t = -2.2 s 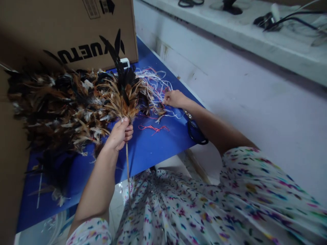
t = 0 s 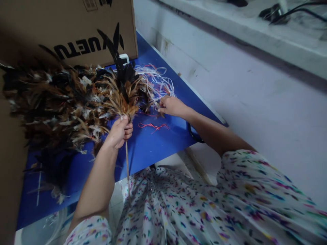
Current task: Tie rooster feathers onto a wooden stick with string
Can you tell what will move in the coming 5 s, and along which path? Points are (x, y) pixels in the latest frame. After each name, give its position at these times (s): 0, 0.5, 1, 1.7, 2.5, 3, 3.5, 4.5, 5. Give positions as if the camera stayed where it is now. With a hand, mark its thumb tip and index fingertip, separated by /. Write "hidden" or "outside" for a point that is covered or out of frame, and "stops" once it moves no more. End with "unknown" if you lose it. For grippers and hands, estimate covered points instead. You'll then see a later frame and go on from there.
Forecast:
right hand: (160, 109)/(161, 107) (166, 92)/(167, 92) (168, 91)/(165, 91) (160, 81)/(162, 82) (171, 80)/(172, 76) (168, 81)/(167, 77) (169, 78)/(169, 76) (172, 85)/(171, 88) (169, 81)/(169, 82)

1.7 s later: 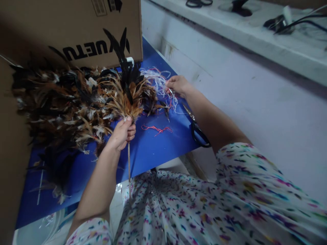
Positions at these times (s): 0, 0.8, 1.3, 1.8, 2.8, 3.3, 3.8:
length of white string: hidden hidden hidden hidden hidden (171, 88) (176, 80)
right hand: (165, 84)/(166, 85) (175, 83)/(177, 80) (172, 85)/(172, 81) (173, 81)/(174, 79) (176, 88)/(175, 92) (173, 85)/(173, 85) (183, 67)/(185, 66)

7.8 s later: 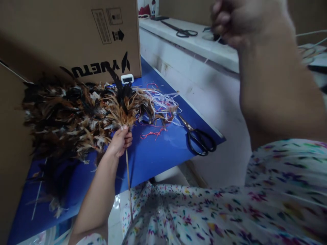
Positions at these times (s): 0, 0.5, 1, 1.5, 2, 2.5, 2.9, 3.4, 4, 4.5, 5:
rooster feather bunch on wooden stick: (126, 110) (124, 111) (126, 111) (132, 113) (130, 114) (125, 113) (123, 112) (118, 112) (130, 114) (135, 115) (144, 112)
length of white string: (169, 90) (167, 112) (143, 144) (138, 145) (143, 131) (136, 139) (138, 138) (139, 147) (141, 133) (142, 131) (146, 130)
left hand: (131, 123)/(125, 133) (131, 123)/(126, 133) (131, 123)/(128, 133) (138, 126)/(133, 135) (136, 125)/(131, 135) (130, 123)/(130, 133) (128, 122)/(127, 132) (123, 121)/(124, 130) (135, 124)/(132, 133) (139, 126)/(136, 134) (139, 131)/(137, 135)

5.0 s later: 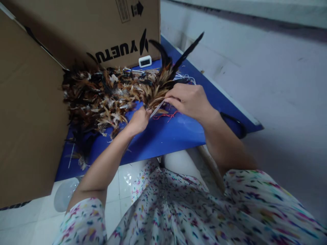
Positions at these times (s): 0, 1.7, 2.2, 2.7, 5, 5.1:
rooster feather bunch on wooden stick: (157, 91) (133, 125) (166, 124) (140, 83) (146, 93) (147, 93)
length of white string: (157, 108) (176, 94) (140, 102) (138, 127) (144, 124) (145, 124)
left hand: (151, 110)/(149, 115) (106, 118)/(108, 122) (131, 138)/(129, 137) (138, 109)/(125, 121) (139, 110)/(137, 114) (139, 110)/(136, 113)
right hand: (164, 99)/(165, 100) (212, 85)/(204, 83) (145, 82)/(144, 84) (141, 124)/(136, 119) unknown

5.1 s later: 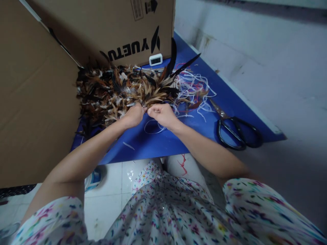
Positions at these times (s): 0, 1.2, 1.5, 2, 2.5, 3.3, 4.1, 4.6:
rooster feather bunch on wooden stick: (154, 91) (150, 96) (132, 92) (160, 128) (123, 68) (143, 77) (140, 82) (137, 83)
length of white string: (150, 122) (150, 112) (148, 110) (145, 97) (140, 105) (152, 118) (153, 112) (146, 116)
left hand: (145, 108)/(142, 111) (135, 105)/(136, 104) (126, 103)/(126, 102) (132, 123)/(135, 121) (123, 92)/(117, 96) (145, 91)/(141, 102) (143, 93)/(142, 104) (140, 92)/(140, 103)
right hand: (148, 112)/(147, 115) (158, 114)/(158, 117) (162, 116)/(163, 120) (145, 73)/(147, 78) (145, 106)/(149, 109) (149, 107)/(150, 107) (153, 104)/(155, 105) (154, 102)/(157, 109)

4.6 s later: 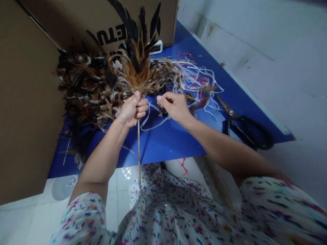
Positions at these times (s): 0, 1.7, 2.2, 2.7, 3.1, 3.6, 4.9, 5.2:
rooster feather bunch on wooden stick: (138, 73) (124, 68) (114, 53) (121, 53) (130, 56) (135, 59) (138, 60) (140, 61)
length of white string: (148, 114) (146, 110) (140, 107) (142, 112) (144, 114) (147, 117) (150, 118) (151, 118)
large black-handled scissors: (240, 125) hidden hidden hidden (190, 131) (191, 131) (192, 133) (192, 134)
left hand: (141, 85)/(141, 99) (128, 82)/(133, 93) (118, 81)/(125, 90) (117, 82)/(126, 93) (124, 85)/(130, 96) (126, 86)/(132, 97) (130, 89)/(134, 99) (130, 91)/(134, 99)

